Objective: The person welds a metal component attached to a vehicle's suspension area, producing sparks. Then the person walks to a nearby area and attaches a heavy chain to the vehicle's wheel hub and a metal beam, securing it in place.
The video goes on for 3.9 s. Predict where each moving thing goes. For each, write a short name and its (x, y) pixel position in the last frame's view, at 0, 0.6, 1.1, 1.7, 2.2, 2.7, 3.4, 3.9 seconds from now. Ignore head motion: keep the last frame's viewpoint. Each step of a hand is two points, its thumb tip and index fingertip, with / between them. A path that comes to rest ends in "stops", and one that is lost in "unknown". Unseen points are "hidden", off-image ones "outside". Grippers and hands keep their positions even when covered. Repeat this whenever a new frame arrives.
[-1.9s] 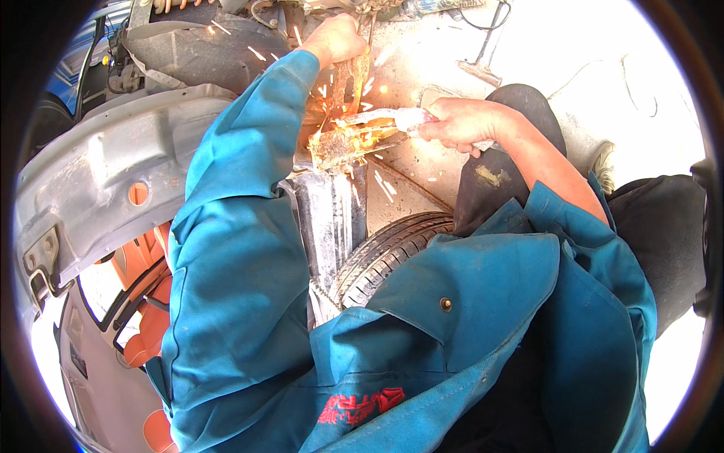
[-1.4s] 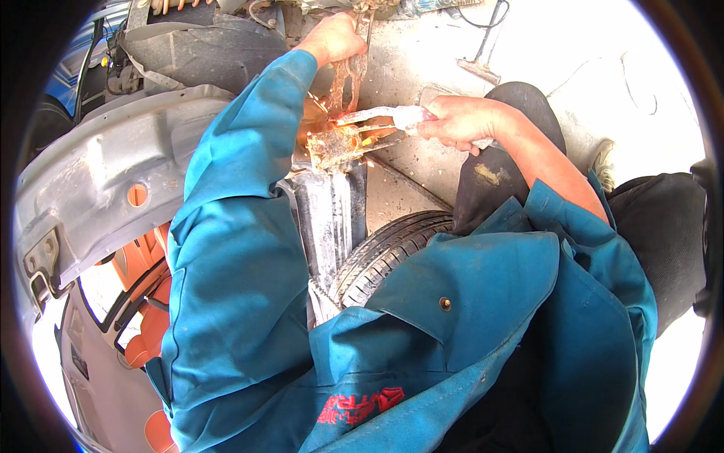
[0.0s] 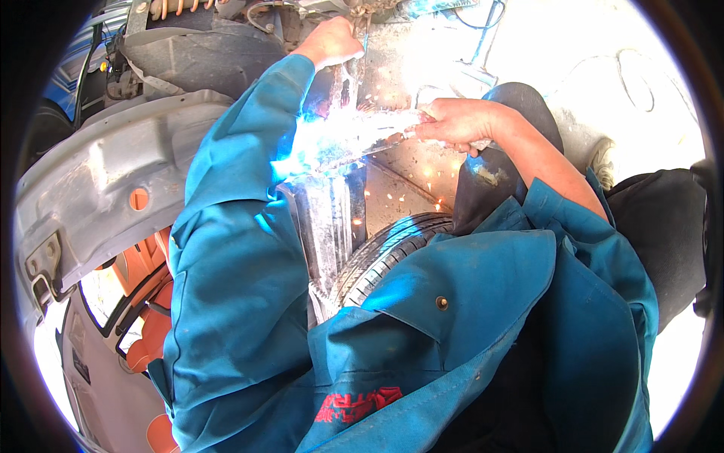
welding torch with hose: (409, 119) (411, 118) (409, 119) (406, 119) (409, 120) (535, 51) (583, 29) outside
left hand: (358, 52)/(347, 45) (357, 52)/(347, 48) (357, 50)/(345, 45) (356, 51)/(345, 45) (357, 53)/(344, 45) (355, 54)/(341, 47) (349, 48)/(338, 56) (354, 70)/(339, 70)
right hand: (418, 134)/(434, 140) (420, 131)/(438, 140) (420, 133)/(433, 137) (416, 134)/(432, 140) (414, 137)/(433, 143) (525, 49)/(534, 57) (581, 29)/(587, 24) (609, 41)/(615, 36)

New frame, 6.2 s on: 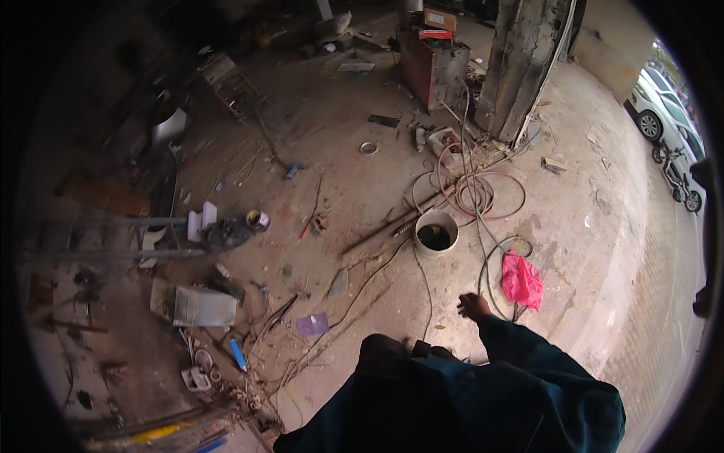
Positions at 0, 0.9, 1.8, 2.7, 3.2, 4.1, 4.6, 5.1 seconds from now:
left hand: (332, 392)/(330, 399) (288, 206)/(283, 212) (322, 86)/(317, 91) outside outside outside unknown
right hand: (460, 295)/(458, 301) (427, 186)/(429, 192) (467, 72)/(463, 81) (475, 104)/(474, 109) (405, 92)/(402, 98) (374, 102)/(371, 105) (369, 102)/(366, 101) (350, 99)/(348, 98)

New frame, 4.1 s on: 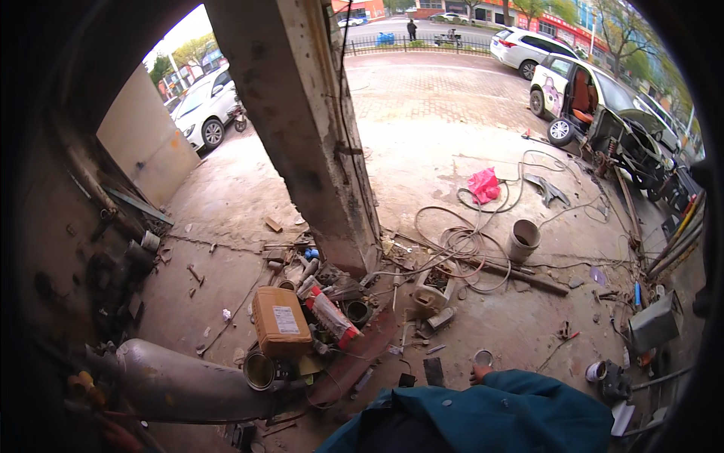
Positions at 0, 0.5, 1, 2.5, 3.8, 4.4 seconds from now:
right hand: (472, 363)/(467, 371) (478, 367)/(477, 374) (488, 391)/(482, 400) (593, 298)/(588, 304) (613, 216)/(612, 219) (619, 189)/(617, 191)

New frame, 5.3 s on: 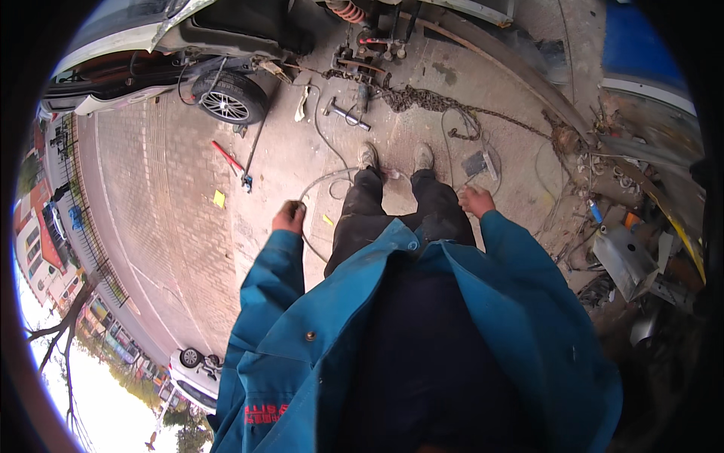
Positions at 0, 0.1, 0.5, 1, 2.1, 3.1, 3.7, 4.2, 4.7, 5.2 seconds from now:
heavy rusty chain: (414, 99) (414, 99) (414, 99) (414, 99) (384, 97) (359, 119) (372, 116) (363, 123) (359, 116) (387, 108)
left hand: (302, 208)/(300, 207) (316, 231)/(311, 230) (316, 231)/(311, 231) (340, 113)/(341, 110) (349, 82)/(351, 84) (342, 79)/(357, 73) (352, 83)/(356, 80) (360, 95)/(365, 97) (320, 96)/(327, 102) (349, 102)/(350, 106)
right hand: (465, 187)/(461, 190) (471, 185)/(467, 188) (491, 194)/(488, 197) (428, 133)/(427, 133) (392, 104)/(394, 94) (361, 147)/(367, 135) (369, 140)/(378, 133) (360, 140)/(362, 143) (396, 133)/(399, 124) (430, 99)/(441, 102)

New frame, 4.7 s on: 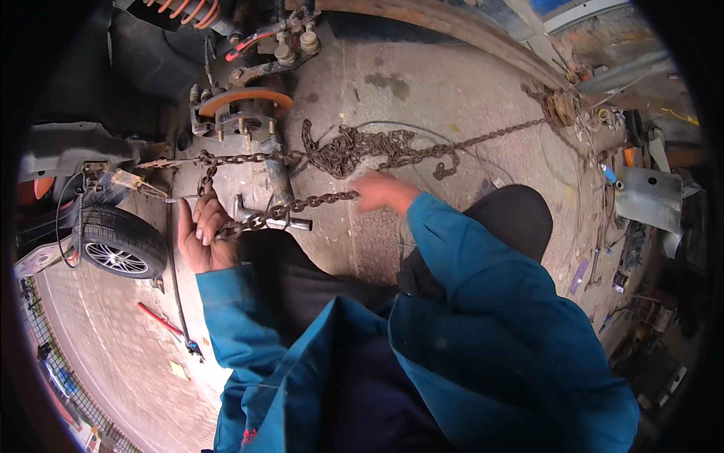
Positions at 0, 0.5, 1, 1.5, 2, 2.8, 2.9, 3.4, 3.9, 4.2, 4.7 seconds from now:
heavy rusty chain: (283, 210) (321, 173) (308, 239) (298, 179) (306, 178) (300, 167) (306, 151) (314, 175) (342, 175) (331, 198) (320, 201)
left hand: (181, 198)/(196, 204) (249, 189)/(253, 195) (276, 174)/(285, 183) (262, 194)/(279, 197) (254, 178)/(282, 157) (240, 175)/(259, 173) (226, 170)/(245, 166) (222, 166)/(241, 152) (248, 141)/(263, 132) (261, 137)/(272, 131) (271, 164)/(278, 157)
right hand: (356, 213)/(354, 195) (408, 100)/(430, 101) (410, 322)/(428, 303) (298, 169)/(304, 149) (310, 169)/(315, 191) (313, 155)/(337, 155) (334, 164)/(361, 159) (373, 221)/(383, 199) (404, 208)/(395, 189) (415, 227)/(413, 220) (421, 238)/(413, 228)

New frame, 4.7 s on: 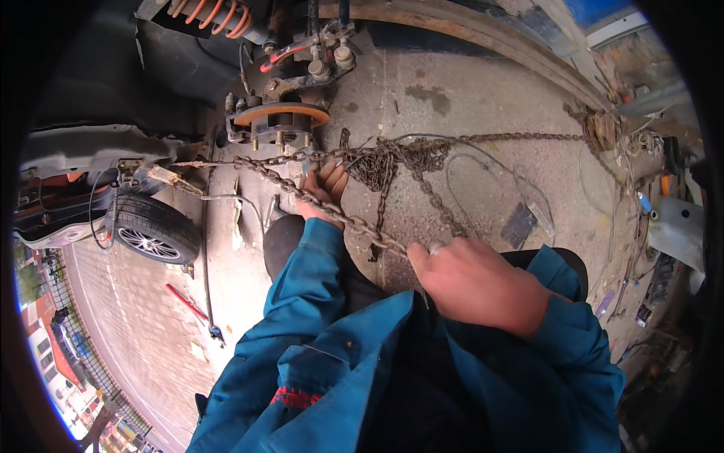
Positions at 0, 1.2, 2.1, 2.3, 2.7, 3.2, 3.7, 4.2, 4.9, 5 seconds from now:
heavy rusty chain: (351, 217) (358, 155) (349, 172) (344, 173) (340, 167) (346, 153) (340, 156) (345, 156) (336, 156) (339, 158)
left hand: (306, 173)/(314, 166) (353, 180)/(335, 189) (354, 184)/(339, 181) (340, 184)/(321, 184) (336, 164)/(339, 167) (332, 157)/(337, 159) (334, 171)/(334, 165) (334, 172)/(329, 169) (302, 158)/(311, 170) (319, 175)/(326, 187)
right hand: (441, 272)/(435, 261) (389, 99)/(395, 89) (329, 165)/(332, 161) (324, 168)/(329, 170) (324, 159)/(325, 153) (345, 153)/(332, 167) (336, 157)/(328, 166) (350, 157)/(338, 163) (367, 125)/(354, 156) (364, 121)/(351, 155)

